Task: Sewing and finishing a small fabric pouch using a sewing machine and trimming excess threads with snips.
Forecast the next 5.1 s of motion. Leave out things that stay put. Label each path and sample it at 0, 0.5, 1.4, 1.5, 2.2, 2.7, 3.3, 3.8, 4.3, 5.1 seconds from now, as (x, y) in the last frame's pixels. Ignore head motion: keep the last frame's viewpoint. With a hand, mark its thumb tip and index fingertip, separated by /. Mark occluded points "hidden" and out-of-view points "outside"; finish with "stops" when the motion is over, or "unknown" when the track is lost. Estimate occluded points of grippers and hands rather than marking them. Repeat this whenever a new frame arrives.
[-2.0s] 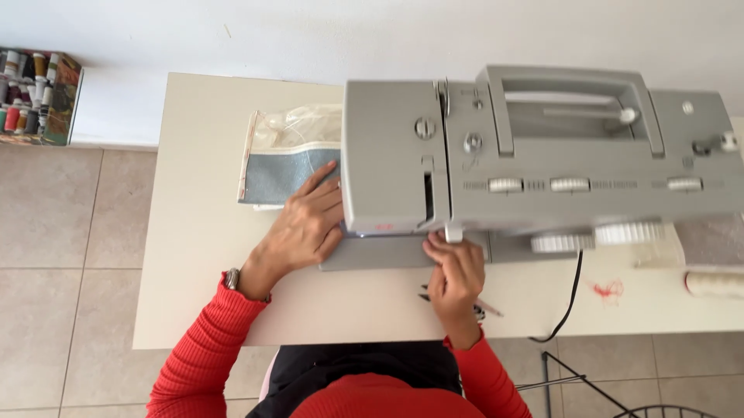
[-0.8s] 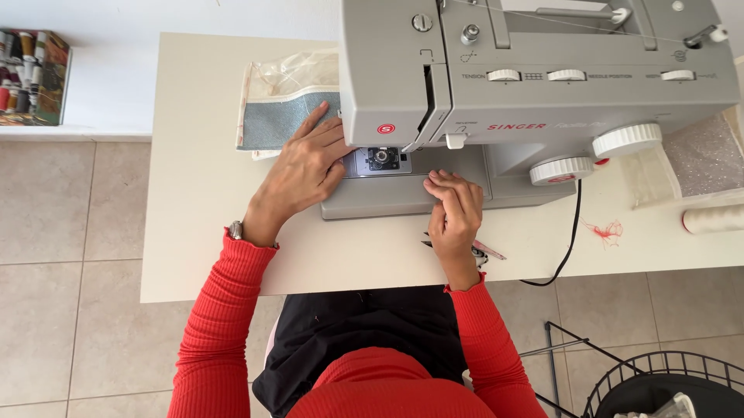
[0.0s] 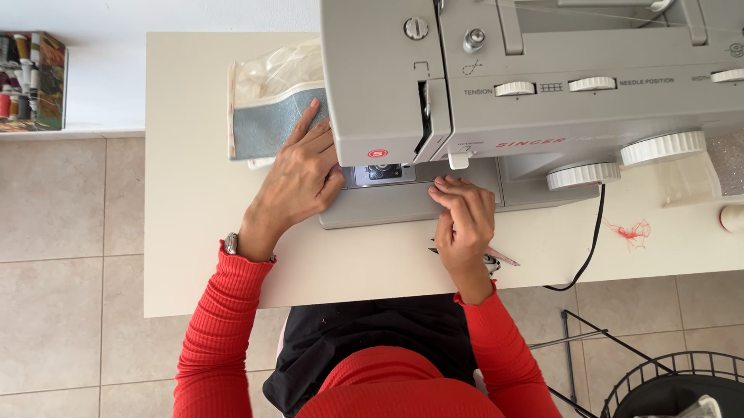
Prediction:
clear vinyl and blue fabric pouch: (277, 102) (404, 143) (262, 251) (255, 268) (254, 347) (222, 364) (231, 265) (219, 302) stops
black thread snips: (435, 248) (435, 248) (441, 252) (444, 250) (334, 278) (367, 271) (389, 314) (365, 357) (340, 300) (398, 294)
left hand: (337, 169)/(351, 156) (449, 99)/(467, 59) (238, 195)/(226, 189) (216, 206)/(205, 215) (221, 327)/(217, 332) (199, 336)/(192, 336) (220, 303)/(221, 307) (312, 338)/(322, 322) (312, 353)/(322, 336) (228, 303)/(228, 304)
right hand: (453, 196)/(430, 191) (512, 194)/(508, 172) (445, 261)/(442, 248) (449, 255)/(446, 247) (313, 257)/(306, 270) (316, 286)/(324, 289) (352, 334)/(355, 340) (332, 369)/(334, 364) (336, 309)/(350, 304) (377, 306)/(382, 296)

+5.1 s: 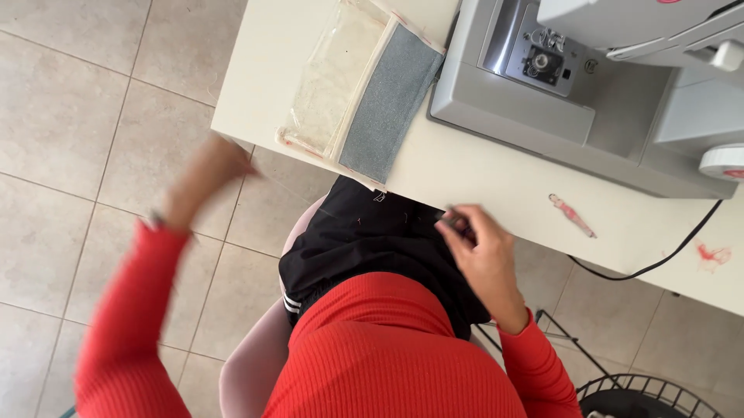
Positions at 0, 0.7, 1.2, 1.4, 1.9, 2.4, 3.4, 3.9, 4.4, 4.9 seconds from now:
clear vinyl and blue fabric pouch: (363, 95) (363, 95) (375, 119) (380, 128) (371, 133) (369, 134) (378, 134) (381, 134) (391, 129) (405, 114)
black thread snips: (458, 225) (458, 238) (406, 234) (405, 234) (408, 237) (408, 232) (422, 224) (421, 226) (421, 225) (467, 228)
left hand: (258, 168)/(257, 171) (198, 117)/(203, 148) (337, 190)/(349, 201) (375, 219)/(380, 216) (383, 230)/(384, 223) (385, 232)/(385, 225) (403, 222)/(406, 213) (402, 224)/(406, 214) (403, 223)/(408, 216) (411, 224)/(419, 227)
right hand: (436, 226)/(447, 218) (440, 238)/(454, 227) (392, 239)/(404, 226) (396, 241)/(406, 232) (397, 241)/(404, 234) (401, 239)/(407, 232) (416, 232)/(420, 227) (413, 232)/(422, 224) (415, 231)/(421, 223) (458, 228)/(462, 226)

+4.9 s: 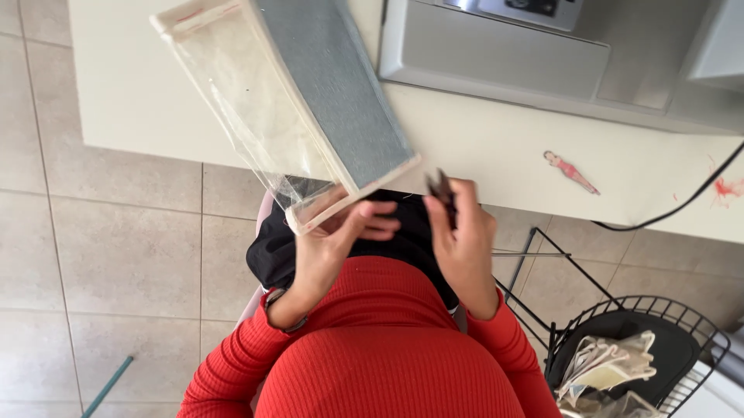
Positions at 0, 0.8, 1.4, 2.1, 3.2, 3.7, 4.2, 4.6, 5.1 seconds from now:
clear vinyl and blue fabric pouch: (293, 102) (291, 101) (296, 111) (304, 103) (296, 117) (294, 116) (296, 115) stops
black thread snips: (443, 195) (427, 192) (424, 192) (432, 193) (411, 207) stops
left hand: (372, 204)/(383, 204) (383, 185)/(401, 212) (388, 191)/(404, 216) (376, 203)/(393, 216) (383, 206)/(383, 198) (381, 205)/(385, 203) (384, 207)/(384, 201) (385, 209)/(387, 204) (389, 206)/(390, 201)
right hand: (432, 198)/(438, 192) (413, 195)/(419, 193) (415, 195)/(419, 191) (407, 193)/(406, 195) (395, 209)/(406, 217) (393, 207)/(407, 217) (395, 207)/(405, 216) (394, 202)/(407, 214) (398, 201)/(409, 211)

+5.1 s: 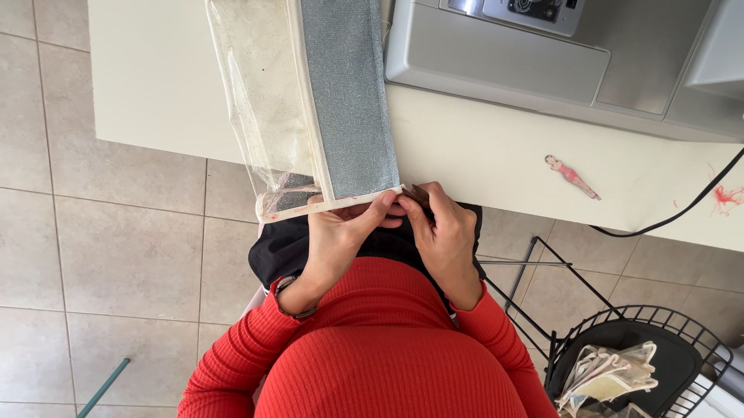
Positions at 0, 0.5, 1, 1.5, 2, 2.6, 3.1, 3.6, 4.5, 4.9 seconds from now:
clear vinyl and blue fabric pouch: (309, 104) (310, 104) (327, 85) (279, 137) (349, 345) (366, 283) (418, 291) (427, 281) (447, 278) (407, 242)
black thread snips: (418, 196) (413, 195) (444, 212) (435, 225) (507, 243) (515, 256) (549, 225) (542, 205) (610, 238) (607, 402)
left hand: (394, 198)/(395, 194) (396, 198)/(396, 194) (368, 244)/(375, 233) (229, 237)/(227, 235) (485, 404)/(597, 361) (455, 238)/(463, 215) (474, 248)/(490, 237) (437, 214)/(459, 200) (506, 263)/(516, 253) (385, 279)/(401, 294)
right hand: (403, 194)/(414, 203) (401, 197)/(412, 203) (408, 194)/(424, 193) (380, 207)/(381, 207) (484, 281)/(483, 247) (461, 238)/(475, 223) (514, 217)/(500, 210) (519, 210)/(502, 204) (555, 233)/(514, 216) (560, 375)/(517, 326)

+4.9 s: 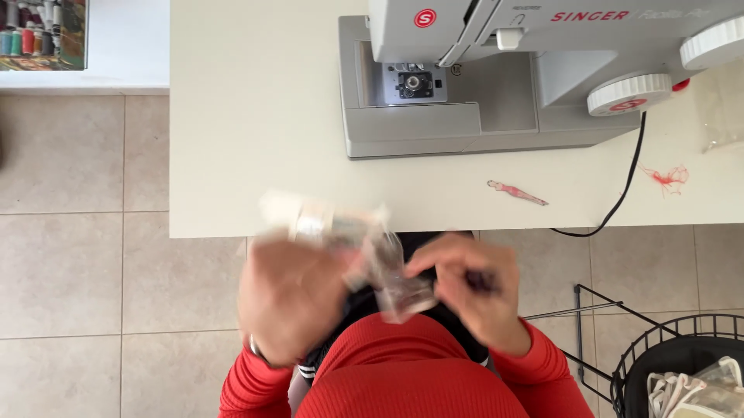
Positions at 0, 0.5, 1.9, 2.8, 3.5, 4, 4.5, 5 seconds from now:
clear vinyl and blue fabric pouch: (366, 250) (386, 235) (411, 302) (408, 297) (415, 301) (415, 303) (414, 304) (421, 301)
black thread snips: (479, 281) (484, 324) (430, 263) (428, 249) (431, 264) (426, 260) (426, 257) (480, 252)
left hand: (335, 247)/(342, 250) (447, 328)/(444, 322) (392, 258)/(397, 256) (398, 255)/(401, 252) (408, 261)/(409, 249) (409, 259)/(409, 245) (413, 258)/(412, 246) (423, 255)/(426, 243)
right hand: (439, 269)/(420, 259) (459, 327)/(441, 277) (417, 268)/(427, 259) (422, 255)/(430, 248) (423, 270)/(436, 258) (421, 267)/(431, 256) (420, 261)/(430, 252) (452, 254)/(467, 235)

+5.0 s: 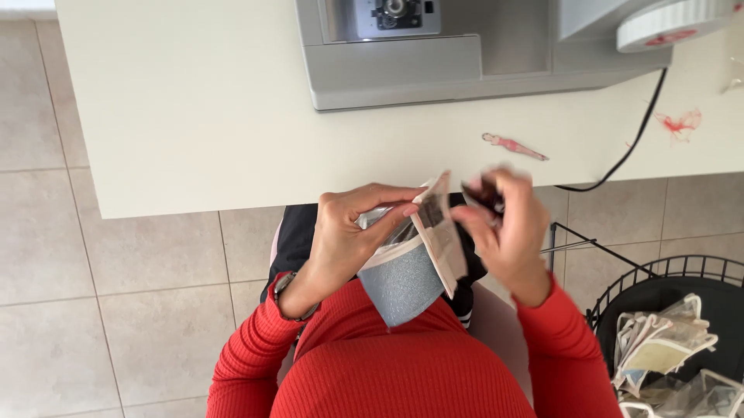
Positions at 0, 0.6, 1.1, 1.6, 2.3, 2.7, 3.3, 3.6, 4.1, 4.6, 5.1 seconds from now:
clear vinyl and blue fabric pouch: (409, 255) (415, 258) (407, 236) (401, 234) (402, 232) (411, 226) (401, 227) stops
black thread snips: (484, 200) (504, 237) (436, 232) (441, 231) (449, 213) (432, 238) (425, 234) (425, 231) (425, 232) (422, 232) (429, 226)
left hand: (415, 207)/(418, 193) (417, 263)/(417, 240) (407, 241)/(417, 216) (404, 235)/(417, 212) (408, 247)/(415, 226) (403, 238)/(397, 209) (401, 238)/(385, 204) (401, 237)/(384, 202) (401, 237)/(383, 203) (401, 236)/(383, 204) (396, 238)/(388, 213)
right hand: (449, 202)/(469, 176) (451, 223)/(452, 223) (420, 243)/(436, 229) (425, 231)/(436, 230) (442, 216)/(446, 218) (421, 247)/(435, 236) (416, 242)/(428, 237) (415, 240)/(427, 234) (413, 241)/(426, 234) (412, 241)/(424, 234) (420, 233)/(428, 228)

